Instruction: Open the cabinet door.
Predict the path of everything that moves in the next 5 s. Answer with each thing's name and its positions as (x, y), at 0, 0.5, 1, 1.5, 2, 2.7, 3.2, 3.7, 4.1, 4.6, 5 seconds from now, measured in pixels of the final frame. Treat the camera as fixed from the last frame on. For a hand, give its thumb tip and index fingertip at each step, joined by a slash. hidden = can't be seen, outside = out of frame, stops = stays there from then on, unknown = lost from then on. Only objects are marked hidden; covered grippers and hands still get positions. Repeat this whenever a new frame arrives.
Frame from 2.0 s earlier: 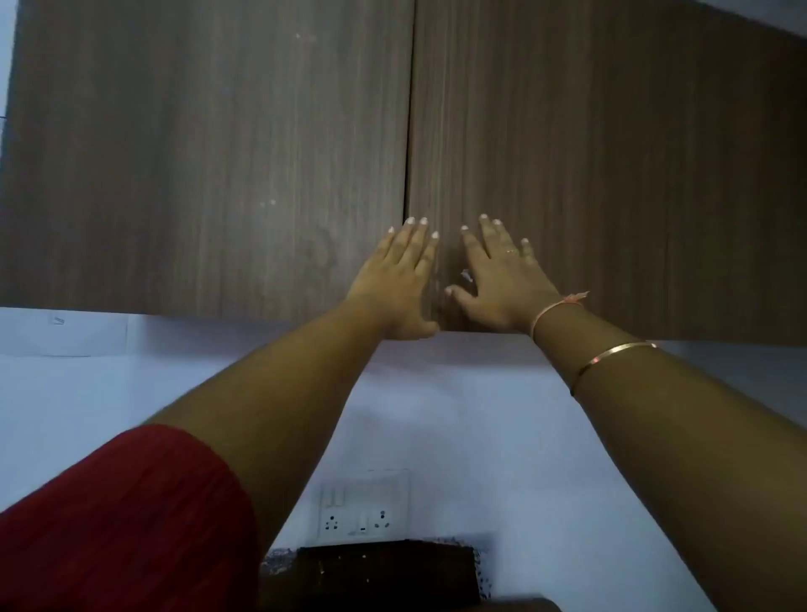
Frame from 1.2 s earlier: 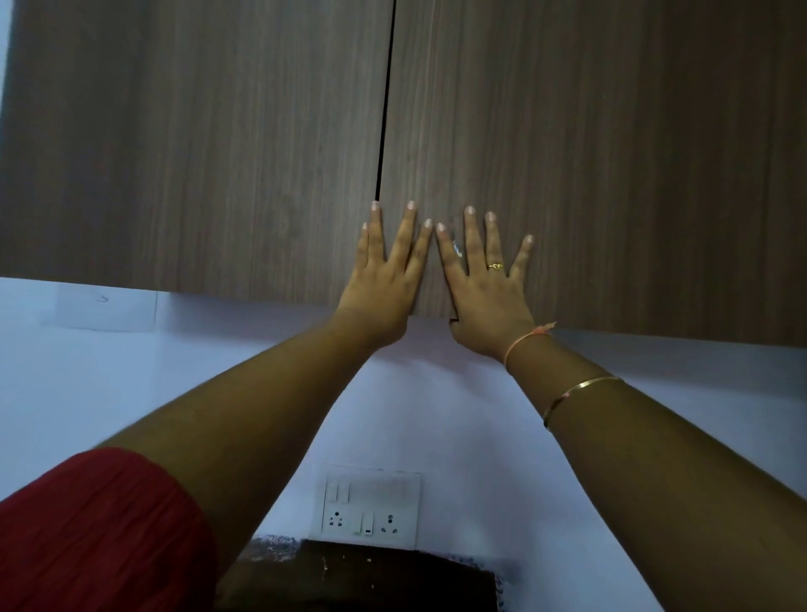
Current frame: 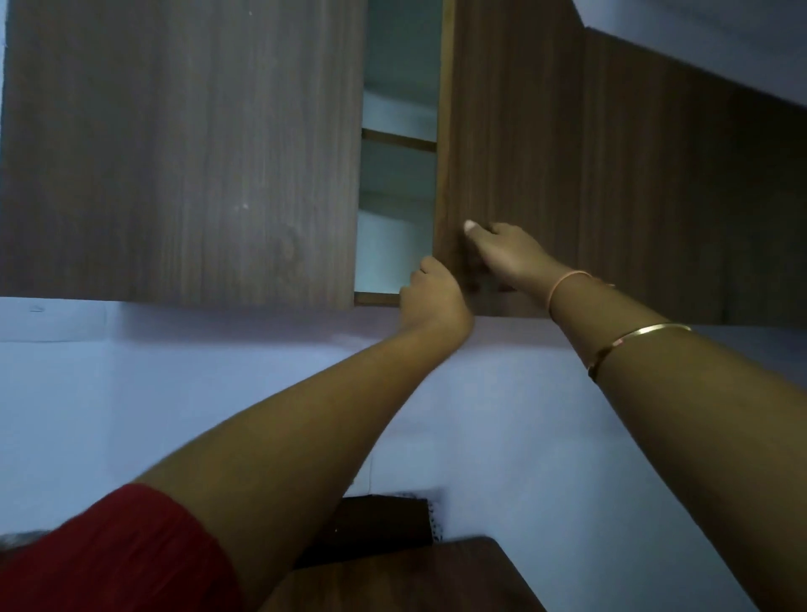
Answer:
wood-grain cabinet door: (514, 145) (564, 125) (688, 115) (747, 125) (762, 137) (771, 121) (744, 126) stops
left hand: (452, 303)/(430, 272) (557, 309)/(535, 268) (772, 313)/(713, 237) outside outside outside (705, 320)/(695, 231) (469, 299)/(465, 218) (377, 297)/(368, 224) (337, 305)/(331, 235) (343, 312)/(326, 247)
right hand: (462, 219)/(474, 228) (518, 220)/(533, 225) (730, 223)/(759, 236) outside outside outside (754, 249)/(777, 171) (554, 269)/(558, 200) (440, 275)/(441, 217) (372, 264)/(388, 240) (340, 243)/(361, 233)

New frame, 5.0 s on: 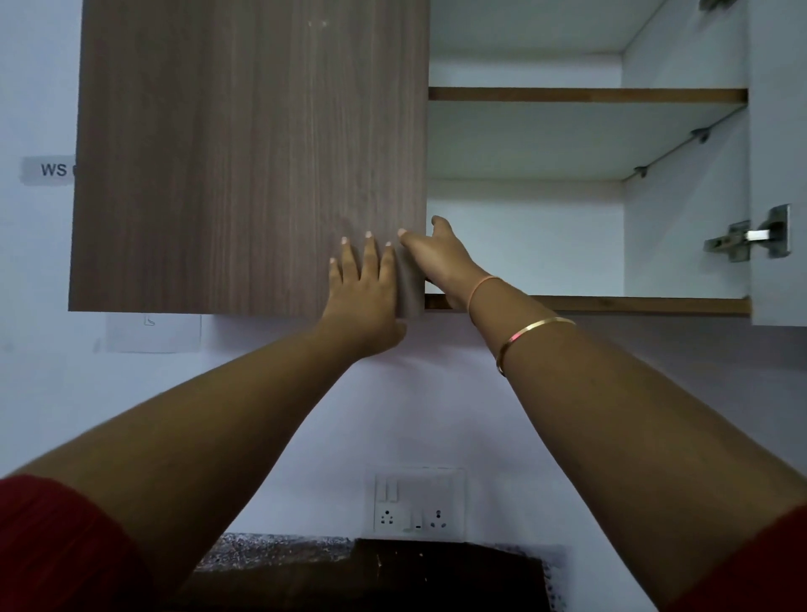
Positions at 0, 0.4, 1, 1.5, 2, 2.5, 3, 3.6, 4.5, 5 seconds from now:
wood-grain cabinet door: (252, 149) (251, 150) (245, 113) (173, 34) outside outside outside outside (56, 233) (56, 233)
left hand: (408, 321)/(383, 238) (447, 296)/(366, 232) (389, 272)/(302, 191) (208, 258)/(48, 95) outside unknown
right hand: (400, 231)/(431, 219) (399, 234)/(413, 254) (350, 193)/(382, 209) outside/(8, 35) unknown

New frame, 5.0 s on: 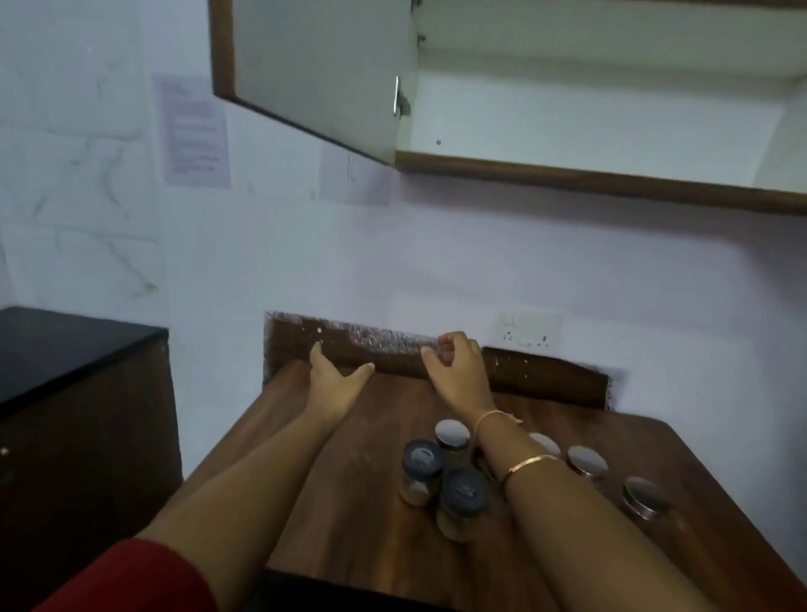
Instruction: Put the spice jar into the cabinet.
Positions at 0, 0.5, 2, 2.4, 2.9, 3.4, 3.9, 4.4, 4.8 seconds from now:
grey-lidded Garam Masala jar: (420, 472) (420, 472) (421, 326) (438, 290) (438, 271) (455, 264) (491, 260) (507, 256) (498, 240)
left hand: (373, 361)/(315, 340) (417, 444)/(395, 436) (399, 329)/(425, 345) (433, 294)/(440, 300) (453, 293)/(420, 265) (475, 287)/(433, 255) (512, 284)/(470, 249) (521, 284)/(483, 250) (510, 260)/(476, 233)
right hand: (424, 346)/(434, 341) (440, 441)/(446, 432) (441, 313)/(444, 309) (459, 283)/(458, 277) (459, 247)/(443, 259) (479, 245)/(453, 251) (509, 242)/(479, 249) (522, 233)/(492, 238) (511, 216)/(489, 224)

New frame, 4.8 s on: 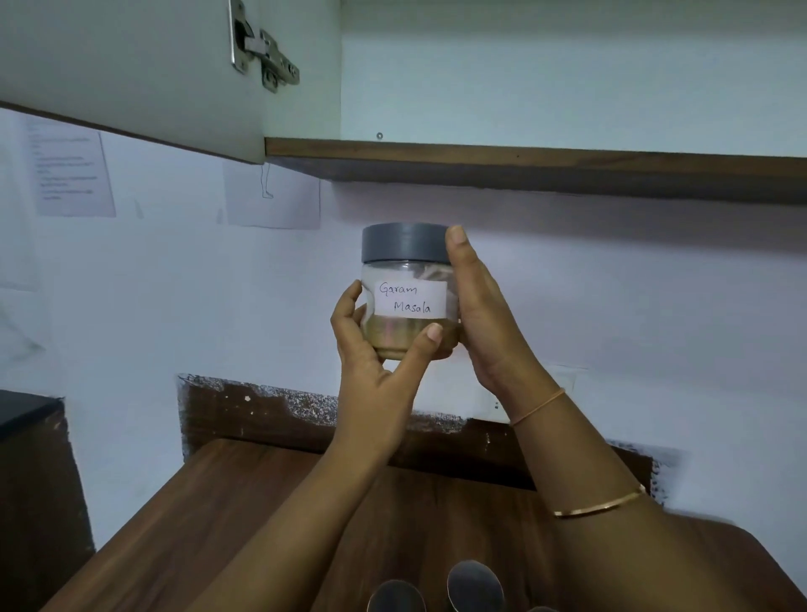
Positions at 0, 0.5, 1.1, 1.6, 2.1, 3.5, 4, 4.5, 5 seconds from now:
grey-lidded Garam Masala jar: (410, 290) (373, 193) (397, 75) (378, 95) (336, 102) (327, 100) stops
steel-lidded Fennel jar: (396, 599) (396, 599) (396, 599) (396, 599) (396, 599) (396, 599) (396, 599) outside (367, 499)
left hand: (444, 333)/(372, 273) (407, 239)/(329, 178) (348, 166)/(334, 131) (335, 148)/(333, 147) (337, 147)/(333, 135) (339, 313)/(344, 276) (331, 574)/(344, 541) (317, 595)/(331, 547) (335, 488)/(372, 512)
right hand: (445, 234)/(419, 249) (353, 186)/(391, 160) (360, 64)/(419, 32) (348, 92)/(398, 80) (296, 109)/(339, 101) (341, 286)/(376, 240) (349, 546)/(386, 501) outside/(397, 562) (367, 474)/(373, 431)

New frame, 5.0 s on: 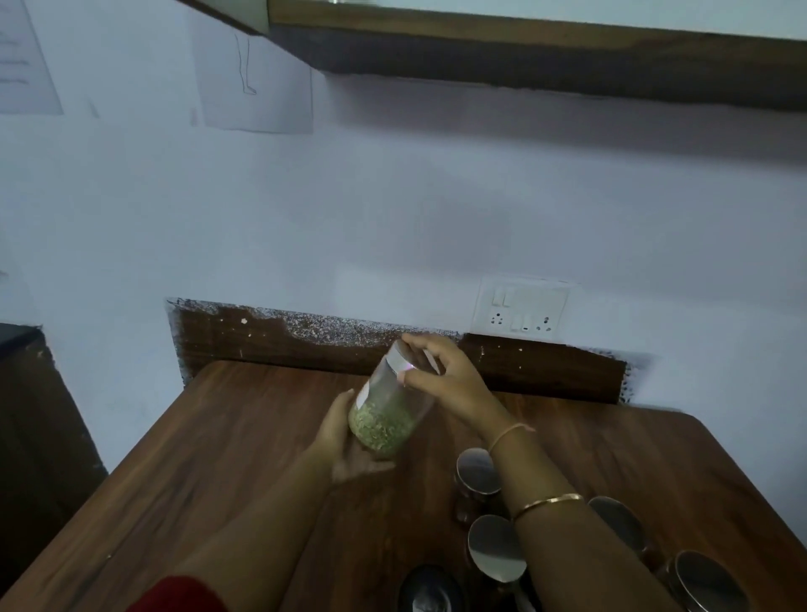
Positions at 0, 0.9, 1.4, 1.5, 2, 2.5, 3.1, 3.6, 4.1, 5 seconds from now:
steel-lidded Fennel jar: (393, 400) (490, 201) (528, 159) (532, 157) (520, 158) (495, 87) outside outside outside outside
left hand: (361, 392)/(395, 411) (474, 221)/(441, 196) (535, 223)/(470, 164) (541, 220)/(473, 162) (508, 217)/(466, 173) (504, 155)/(437, 117) outside (391, 25)/(383, 9) (392, 27)/outside (389, 35)/(387, 2)
right hand: (399, 376)/(399, 339) (525, 193)/(475, 185) (548, 154)/(504, 145) (552, 151)/(508, 138) (563, 131)/(499, 126) (562, 3)/(506, 39) outside outside outside (425, 17)/(434, 27)

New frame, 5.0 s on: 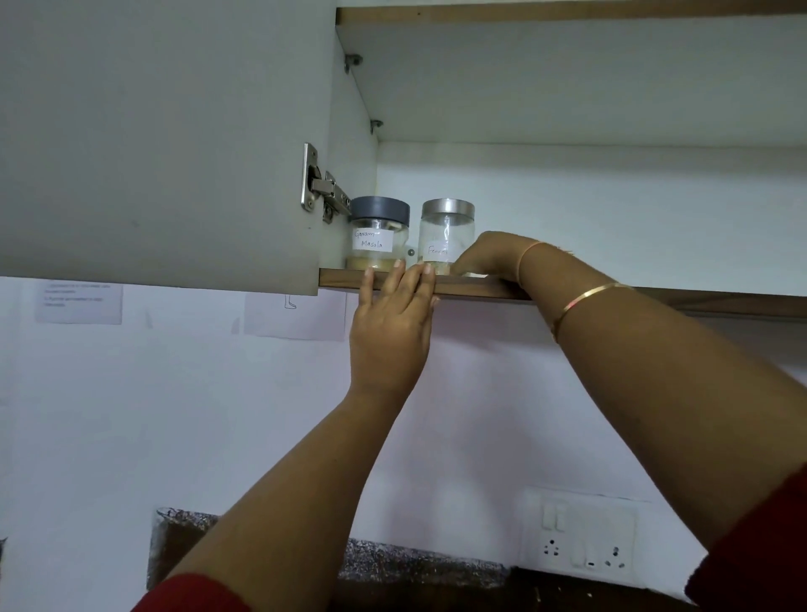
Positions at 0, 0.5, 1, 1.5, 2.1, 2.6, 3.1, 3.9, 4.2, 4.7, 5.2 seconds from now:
grey-lidded Coriander Powder jar: hidden hidden hidden outside outside outside (484, 611) (546, 525) (568, 518) (592, 502) (589, 434)
left hand: (424, 295)/(422, 270) (437, 308)/(428, 267) (425, 602)/(418, 530) outside outside outside outside/(472, 606) outside/(485, 525) outside/(508, 515) outside/(545, 508) (634, 531)/(537, 418)
right hand: (454, 275)/(461, 278) (468, 286)/(476, 280) (443, 590)/(466, 515) outside outside outside (544, 575)/(561, 527) (606, 491)/(551, 446) (627, 484)/(555, 442) (644, 464)/(599, 413) (617, 418)/(627, 334)

